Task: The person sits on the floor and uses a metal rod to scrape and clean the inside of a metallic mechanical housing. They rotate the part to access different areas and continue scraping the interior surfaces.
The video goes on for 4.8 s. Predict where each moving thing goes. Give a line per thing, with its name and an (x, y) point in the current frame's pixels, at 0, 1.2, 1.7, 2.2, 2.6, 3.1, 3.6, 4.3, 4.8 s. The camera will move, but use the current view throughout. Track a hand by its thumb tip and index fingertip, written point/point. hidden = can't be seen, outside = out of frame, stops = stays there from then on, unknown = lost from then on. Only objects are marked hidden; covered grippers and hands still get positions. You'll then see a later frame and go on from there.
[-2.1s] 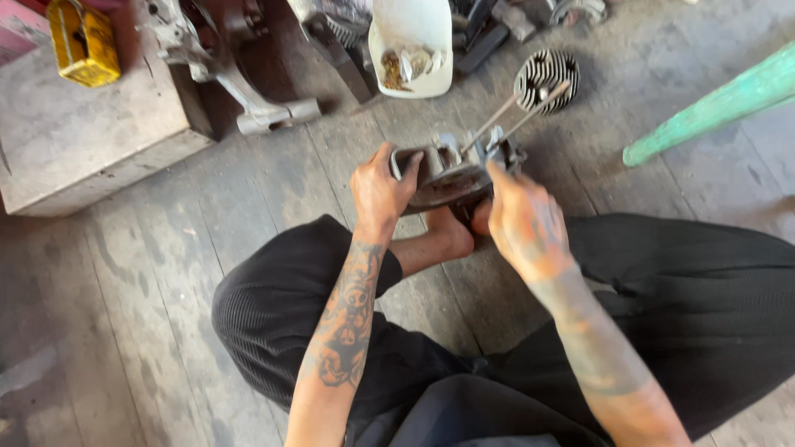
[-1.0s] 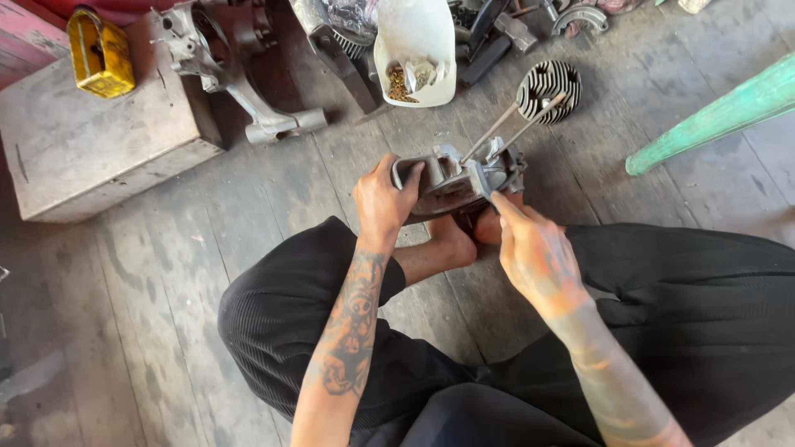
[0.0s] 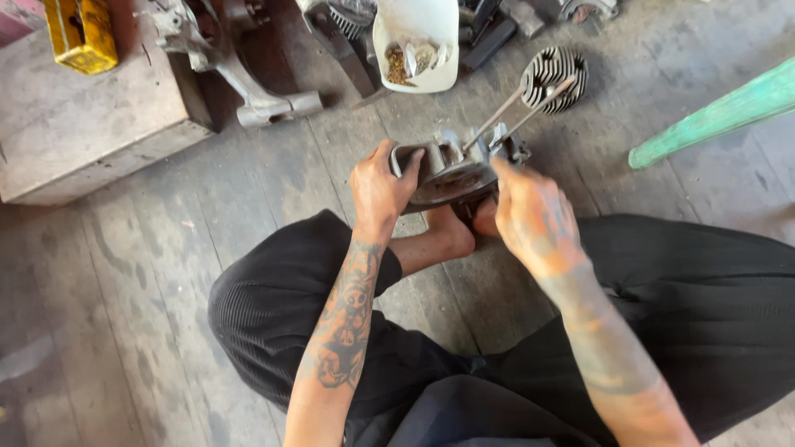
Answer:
metal engine housing with long studs: (455, 171) (460, 175) (462, 173) (459, 180) (463, 177) (459, 182) (469, 179) stops
small wire brush: (486, 153) (530, 203) (515, 188) (487, 196) (478, 176) (466, 174) (473, 202) (472, 177) (486, 199)
left hand: (421, 154)/(400, 157) (420, 166)/(404, 167) (421, 169)/(408, 170) (429, 175)/(410, 174) (431, 176)/(410, 177) (433, 179)/(412, 183) (438, 173)/(414, 175) (443, 174)/(419, 176) (446, 173)/(422, 174)
right hand: (508, 185)/(492, 167) (546, 228)/(530, 199) (533, 211)/(515, 180) (515, 239)/(497, 208) (503, 218)/(487, 191) (491, 218)/(471, 192) (503, 241)/(488, 218) (502, 231)/(486, 198) (517, 251)/(495, 216)

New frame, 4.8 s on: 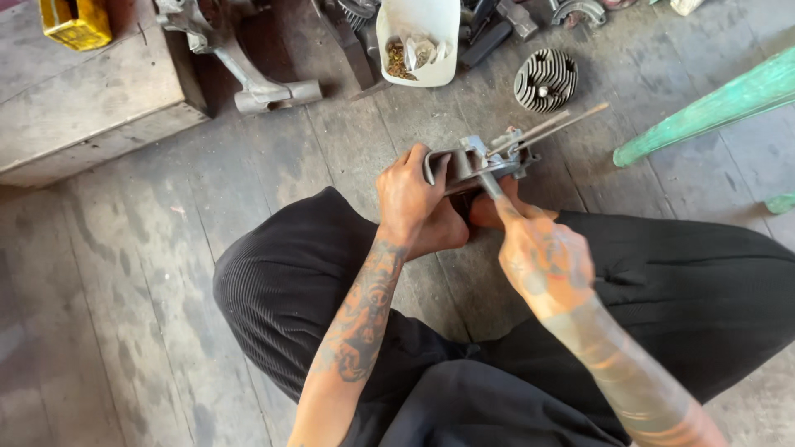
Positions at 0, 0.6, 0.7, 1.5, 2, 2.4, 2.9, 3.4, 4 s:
metal engine housing with long studs: (475, 165) (468, 171) (468, 168) (424, 192) (453, 176) (479, 157) (480, 153) (473, 151) (492, 162)
small wire brush: (491, 185) (525, 237) (543, 227) (504, 219) (464, 192) (499, 178) (496, 140) (479, 135) (525, 177)
left hand: (452, 161)/(428, 161) (433, 159)/(411, 162) (434, 157)/(412, 158) (376, 193)/(366, 198) (428, 174)/(411, 178) (452, 149)/(432, 149) (459, 146)/(437, 144) (453, 138)/(433, 133) (483, 156)/(472, 149)
right hand: (520, 234)/(499, 202) (551, 264)/(531, 248) (562, 265)/(547, 231) (518, 260)/(513, 226) (485, 225)/(474, 203) (525, 220)/(511, 194) (526, 185)/(518, 158) (511, 185)/(497, 156) (545, 222)/(539, 191)

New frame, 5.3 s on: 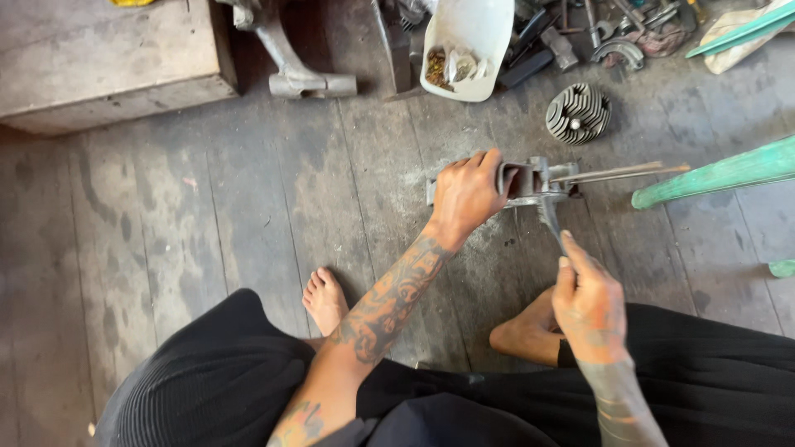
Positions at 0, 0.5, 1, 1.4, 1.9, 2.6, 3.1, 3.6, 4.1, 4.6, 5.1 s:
metal engine housing with long studs: (519, 185) (534, 188) (526, 177) (545, 185) (560, 188) (571, 196) (565, 189) (505, 178) (501, 168) (502, 154) (495, 148)
small wire brush: (551, 219) (587, 211) (555, 175) (570, 184) (578, 208) (590, 232) (590, 198) (565, 204) (587, 203) (503, 203) (524, 189)
left hand: (509, 176)/(494, 171) (520, 181)/(510, 176) (505, 161)/(483, 155) (528, 175)/(508, 172) (541, 175)/(523, 168) (559, 183)/(544, 184) (554, 176)/(538, 176) (478, 157)/(456, 150) (478, 150)/(455, 144) (470, 125)/(449, 124) (459, 123)/(442, 118)
right hand: (566, 259)/(561, 231) (600, 258)/(600, 231) (565, 227)/(566, 198) (579, 242)/(574, 211) (588, 270)/(587, 236) (603, 284)/(596, 257) (598, 270)/(594, 229) (573, 241)/(580, 211) (596, 230)/(597, 216) (513, 223)/(510, 214) (526, 221)/(524, 211)

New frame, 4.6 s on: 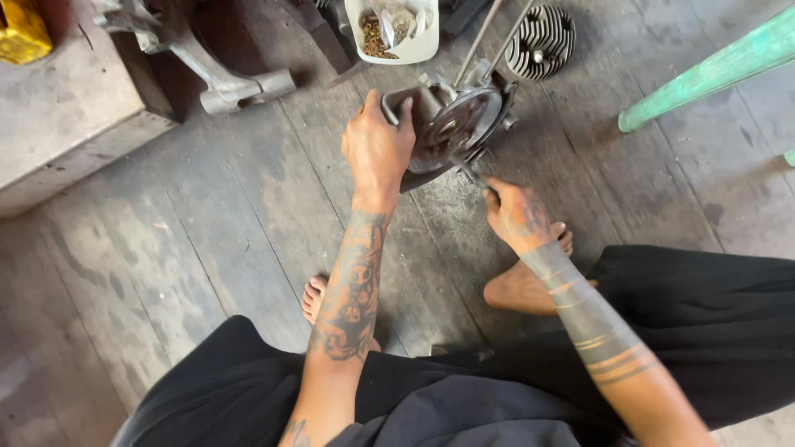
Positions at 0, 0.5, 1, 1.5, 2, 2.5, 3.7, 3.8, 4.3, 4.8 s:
metal engine housing with long studs: (452, 127) (444, 121) (376, 155) (429, 172) (437, 174) (430, 171) (438, 165) (436, 171) stops
small wire brush: (472, 174) (491, 153) (466, 183) (464, 169) (451, 185) (431, 153) (454, 164) (450, 153) (448, 169) (438, 151)
left hand: (409, 104)/(386, 109) (397, 105)/(378, 104) (307, 170)/(307, 175) (379, 220)/(383, 232) (409, 237)/(399, 243) (445, 226)/(394, 177) (445, 211)/(401, 176) stops
right hand: (487, 194)/(482, 184) (500, 188)/(496, 176) (484, 202)/(474, 185) (480, 189)/(471, 172) (462, 208)/(456, 184) (445, 169)/(433, 148) (463, 181)/(453, 164) (458, 176)/(451, 153) (449, 189)/(456, 175) (452, 171)/(445, 149)

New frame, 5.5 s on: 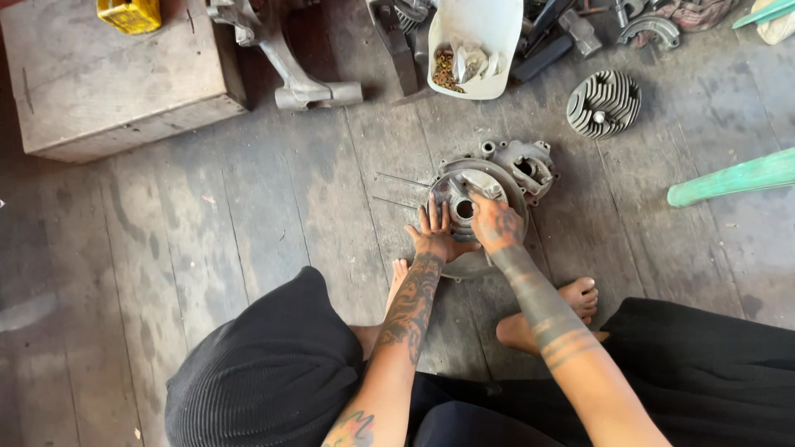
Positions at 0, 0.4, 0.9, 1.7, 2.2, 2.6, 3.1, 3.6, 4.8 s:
small wire brush: (465, 187) (473, 196) (482, 239) (496, 223) (494, 207) (472, 200) (461, 180) stops
left hand: (478, 248)/(445, 204) (483, 249)/(445, 205) (479, 246)/(430, 195) (477, 244)/(433, 195) (479, 246)/(435, 196) (467, 245)/(424, 190) (457, 247)/(426, 192) stops
right hand: (474, 208)/(469, 197) (484, 215)/(476, 206) (491, 252)/(489, 237) (500, 252)/(501, 233) (492, 225)/(489, 208) (479, 223)/(475, 209) (468, 196)/(470, 195) (477, 194)/(468, 194) (472, 185)/(475, 186)

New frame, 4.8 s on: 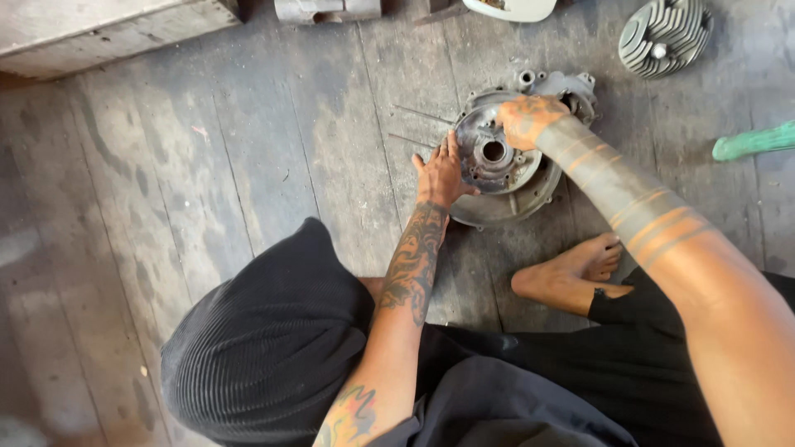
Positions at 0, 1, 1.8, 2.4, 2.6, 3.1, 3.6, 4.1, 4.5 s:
metal engine housing with long studs: (507, 151) (509, 152) (512, 136) (509, 141) (502, 149) (510, 130) (502, 150) (510, 135) (512, 140)
small wire brush: (493, 122) (493, 124) (486, 127) (489, 118) (492, 124) (485, 133) (492, 120) (488, 128) (492, 143)
right hand: (508, 128)/(509, 129) (512, 132)/(508, 136) (487, 142)/(488, 146) (491, 128)/(497, 136) (500, 138)/(505, 141) (496, 147)/(499, 146) (502, 132)/(509, 125) (494, 145)/(490, 144) (495, 150)/(504, 152)

